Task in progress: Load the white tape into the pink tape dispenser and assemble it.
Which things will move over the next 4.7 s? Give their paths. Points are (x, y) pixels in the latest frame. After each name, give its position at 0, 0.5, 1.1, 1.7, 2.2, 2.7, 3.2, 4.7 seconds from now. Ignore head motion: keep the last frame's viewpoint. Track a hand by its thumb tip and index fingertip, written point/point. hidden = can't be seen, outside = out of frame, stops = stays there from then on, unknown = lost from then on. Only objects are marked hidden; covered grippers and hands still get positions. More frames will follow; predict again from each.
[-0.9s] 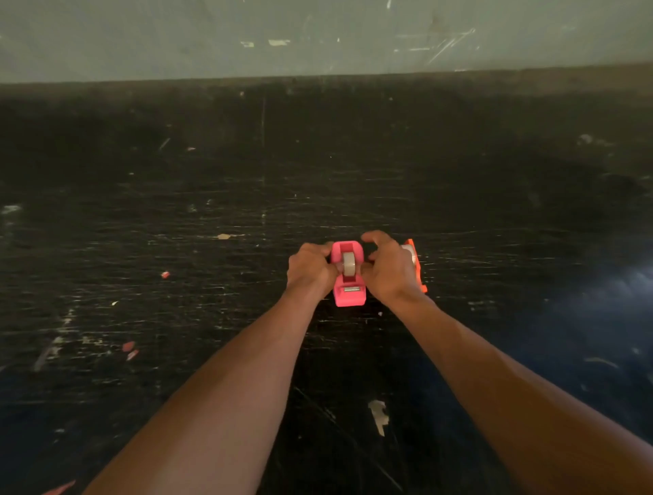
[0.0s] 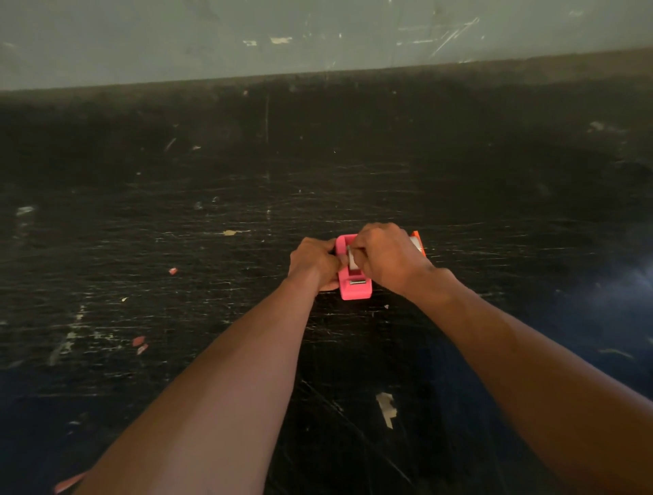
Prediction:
left hand: (346, 259)/(347, 243) (343, 261)/(342, 245) (342, 264)/(344, 250) (343, 260)/(341, 252) (343, 257)/(340, 253) (343, 258)/(341, 251) (343, 260)/(343, 252) (354, 405)/(348, 367)
right hand: (355, 252)/(355, 257) (367, 282)/(361, 281) (359, 278)/(351, 271) (363, 296)/(352, 277) (370, 312)/(364, 303) (358, 308)/(362, 308) (356, 296)/(366, 261) (406, 412)/(417, 358)

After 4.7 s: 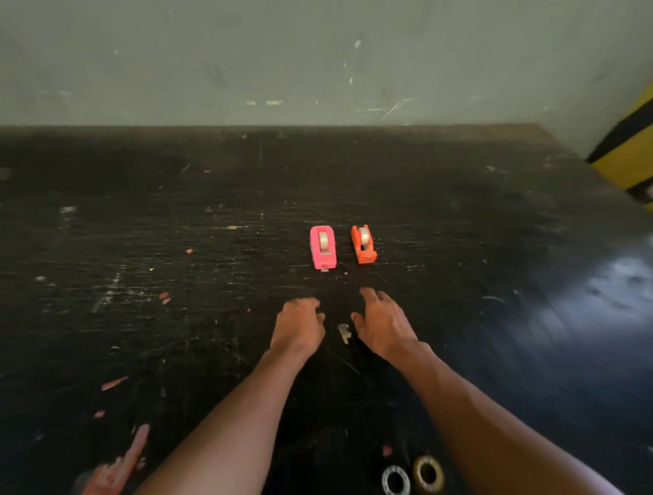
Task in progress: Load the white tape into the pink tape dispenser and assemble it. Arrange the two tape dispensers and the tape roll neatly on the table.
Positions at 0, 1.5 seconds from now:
yellowish tape roll: (428, 474) (402, 420)
left hand: (321, 313)/(318, 297) (381, 446)/(368, 410)
right hand: (353, 314)/(360, 286) (406, 445)/(404, 409)

